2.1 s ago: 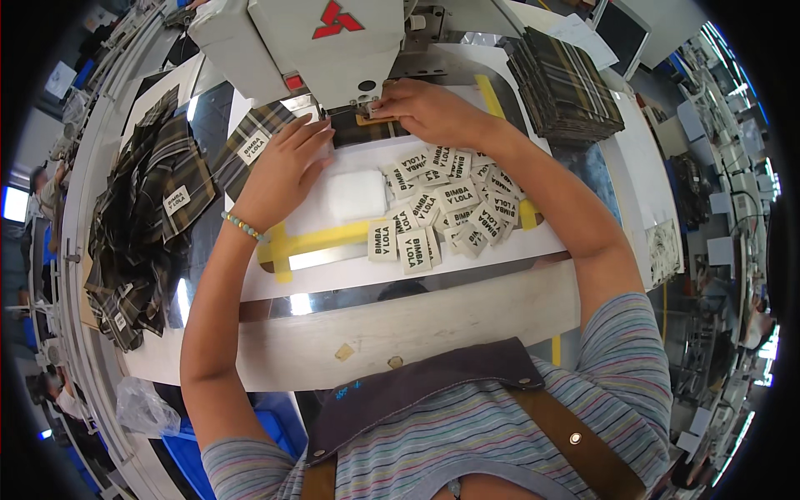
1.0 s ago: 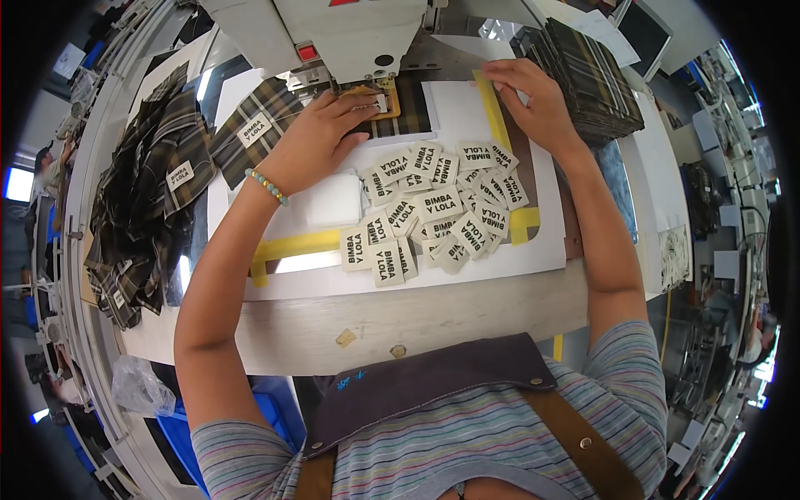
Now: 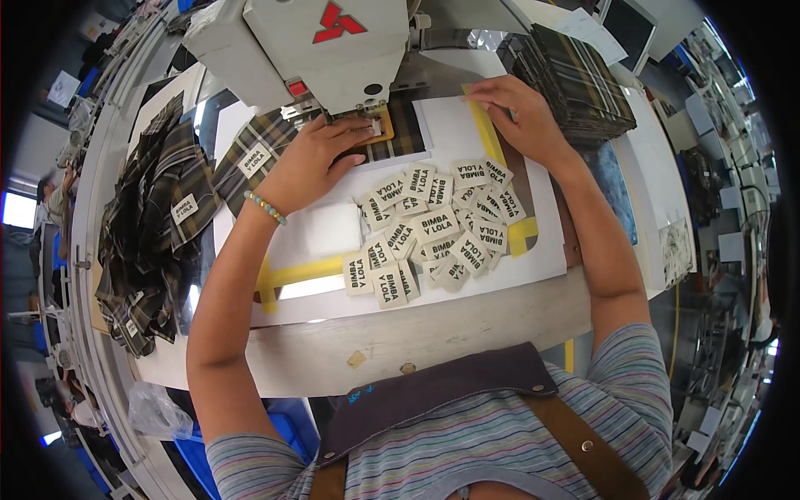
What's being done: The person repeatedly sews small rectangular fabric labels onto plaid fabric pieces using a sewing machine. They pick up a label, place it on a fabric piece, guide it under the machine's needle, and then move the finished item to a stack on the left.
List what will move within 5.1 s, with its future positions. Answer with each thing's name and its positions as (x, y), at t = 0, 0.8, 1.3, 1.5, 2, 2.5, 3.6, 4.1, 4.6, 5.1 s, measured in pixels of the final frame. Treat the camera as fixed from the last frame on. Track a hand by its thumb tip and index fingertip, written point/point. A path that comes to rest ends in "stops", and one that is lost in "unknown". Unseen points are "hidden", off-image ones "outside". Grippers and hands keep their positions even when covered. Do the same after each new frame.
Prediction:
plaid fabric piece with label: (390, 134) (361, 128) (388, 134) (387, 130) (382, 139) (308, 144) (261, 144) (256, 160) stops
thin white backing sheet: hidden hidden hidden hidden hidden hidden hidden (353, 215) (460, 92) (389, 124)
left hand: (357, 158)/(372, 135) (306, 162)/(303, 138) (346, 162)/(333, 140) (349, 149)/(335, 141) (356, 143)/(342, 156) (276, 174)/(265, 174) (298, 195)/(293, 151) (357, 244)/(361, 186) (339, 209)/(338, 168) (381, 203)/(383, 159)
right hand: (489, 106)/(472, 98) (429, 143)/(414, 126) (441, 151)/(440, 130) (438, 156)/(443, 137) (420, 157)/(443, 144) (411, 177)/(417, 169) (390, 236)/(383, 227) (384, 230)/(380, 224) (474, 109)/(477, 110) (417, 154)/(418, 153)

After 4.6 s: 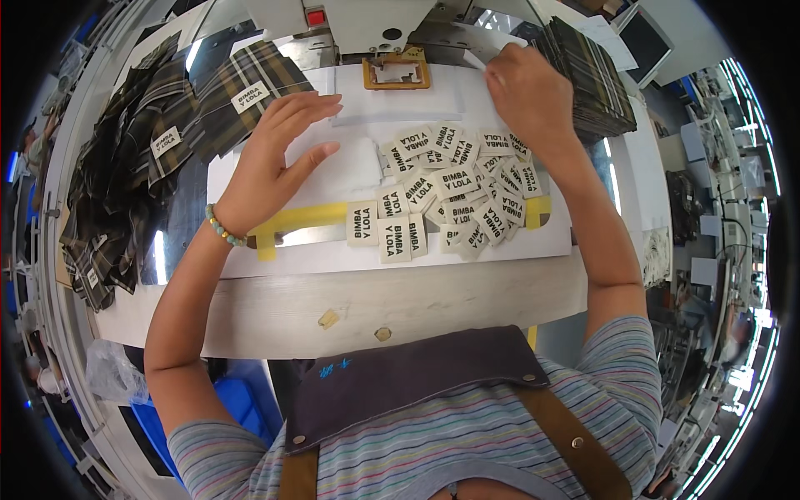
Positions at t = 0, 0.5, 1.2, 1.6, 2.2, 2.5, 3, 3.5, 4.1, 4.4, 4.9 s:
plaid fabric piece: hidden hidden hidden hidden (601, 67) (596, 60) (590, 56) (493, 67) (447, 72) (395, 78) (398, 81)
thin white backing sheet: (475, 60) (396, 79) (396, 78) (393, 77) (396, 76) (395, 75) (395, 75) (395, 75) hidden hidden hidden
left hand: (334, 153)/(339, 110) (377, 155)/(386, 111) (370, 147)/(376, 106) (381, 152)/(383, 101) (385, 150)/(384, 97) (355, 179)/(362, 121) (355, 182)/(369, 131) (436, 123)/(456, 101) (384, 116)/(396, 109) (324, 121)/(339, 108) (317, 148)/(346, 110)
right hand: (487, 78)/(490, 80) (420, 113)/(421, 112) (415, 138)/(409, 96) (409, 133)/(407, 94) (467, 97)/(468, 79) (586, 94)/(585, 79) (600, 82)/(598, 81) (466, 109)/(468, 108) (489, 116)/(484, 108) (448, 113)/(445, 100) (463, 137)/(451, 106)

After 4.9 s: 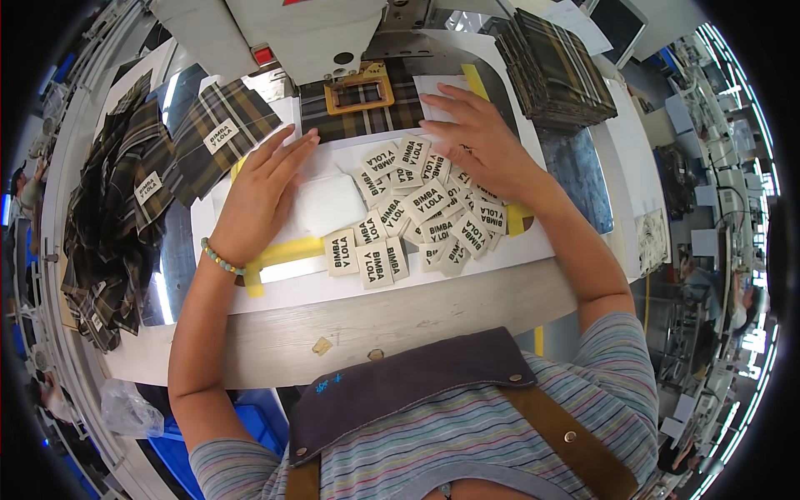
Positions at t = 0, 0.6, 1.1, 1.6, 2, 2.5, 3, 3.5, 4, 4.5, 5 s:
plaid fabric piece: (361, 104) (357, 104) (361, 109) (359, 111) (359, 111) (359, 111) (359, 111) (368, 115) (364, 118) (358, 118) (353, 118)
BIMBA Y LOLA label: hidden hidden hidden hidden (375, 150) (382, 153) (364, 101) (365, 101) (364, 100) (350, 103) (350, 102)
left hand: (293, 179)/(315, 137) (292, 180)/(312, 145) (286, 174)/(307, 147) (301, 165)/(305, 145) (371, 156)/(388, 169) (363, 171)/(364, 159) (330, 134)/(334, 119) (342, 141)/(349, 108) (345, 142)/(349, 108) (324, 136)/(333, 113) (313, 140)/(319, 112)
right hand: (437, 150)/(422, 118) (432, 152)/(422, 124) (435, 144)/(424, 120) (426, 146)/(427, 140) (403, 171)/(391, 152) (404, 146)/(394, 137) (375, 85)/(372, 83) (375, 85)/(369, 80) (399, 108)/(381, 102) (389, 113)/(356, 107) (390, 112)/(353, 107)

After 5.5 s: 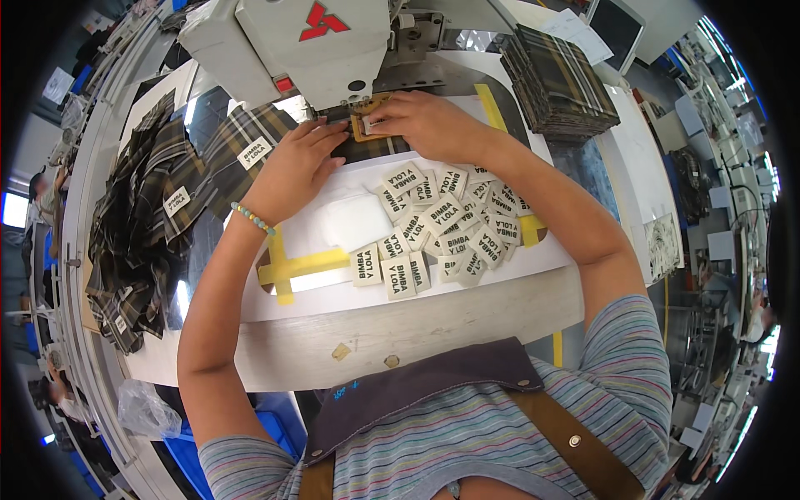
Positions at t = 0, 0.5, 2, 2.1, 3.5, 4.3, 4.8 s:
plaid fabric piece: (372, 141) (363, 126) (393, 129) (393, 127) (359, 121) (378, 128) (361, 134)
BIMBA Y LOLA label: (369, 124) (364, 111) (386, 116) (386, 115) (374, 121) (374, 121) (358, 140)
left hand: (335, 161)/(342, 133) (322, 160)/(328, 133) (360, 151)/(370, 127) (361, 151)/(371, 127) (313, 153)/(308, 123) (343, 143)/(327, 131) (349, 156)/(336, 158)
right hand: (403, 131)/(373, 130) (396, 117)/(369, 116) (477, 104)/(458, 95) (476, 104)/(458, 95) (426, 139)/(412, 120) (426, 146)/(430, 124) (400, 156)/(404, 139)

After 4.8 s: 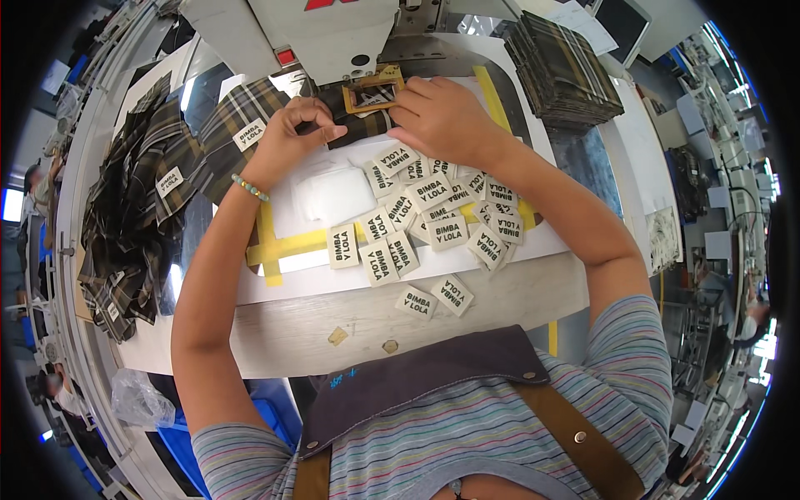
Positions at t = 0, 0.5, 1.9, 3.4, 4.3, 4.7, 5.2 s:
plaid fabric piece: (356, 112) (336, 126) (261, 153) (261, 153) (261, 153) (261, 153) (250, 148)
BIMBA Y LOLA label: (352, 114) (340, 130) (226, 144) stops
pile of BIMBA Y LOLA labels: (431, 210) (431, 210) (441, 208) (418, 193) (470, 188) (449, 200) (449, 200)
left hand: (344, 136)/(331, 138) (301, 155)/(286, 155) (401, 279)/(412, 208) (347, 272)/(351, 236) (457, 241)/(472, 172) (361, 174)/(378, 140) (283, 130)/(282, 98)
right hand: (397, 137)/(400, 119) (391, 150)/(394, 141) (481, 257)/(486, 187) (459, 228)/(431, 171) (574, 90)/(570, 69) (506, 117)/(497, 100) (382, 204)/(366, 197)

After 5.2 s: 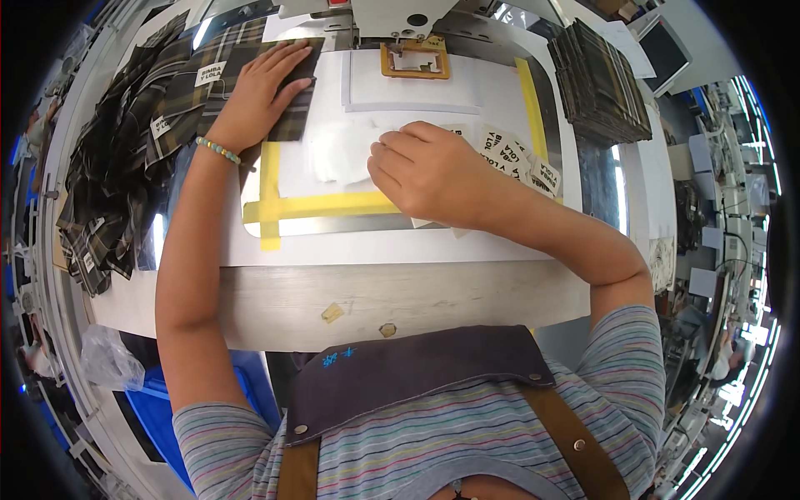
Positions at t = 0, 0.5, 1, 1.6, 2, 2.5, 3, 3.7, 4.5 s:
plaid fabric piece: (262, 95) (255, 79) (243, 77) stops
thin white backing sheet: (350, 150) (356, 149) (384, 124) (464, 78) (458, 67) (418, 71) (415, 67) stops
left hand: (302, 81)/(308, 47) (257, 57)/(257, 38) (368, 136)/(369, 128) (384, 115)/(390, 101) (369, 111)/(366, 94) (382, 119)/(380, 89) (391, 124)/(388, 87) (397, 129)/(389, 77) (368, 168)/(376, 101)
right hand: (402, 177)/(387, 167) (387, 174)/(397, 168) (401, 131)/(398, 122) (479, 95)/(485, 98) (474, 90)/(477, 92) (452, 107)/(453, 105) (438, 119)/(443, 93) (443, 122)/(434, 85) (609, 101)/(609, 85)

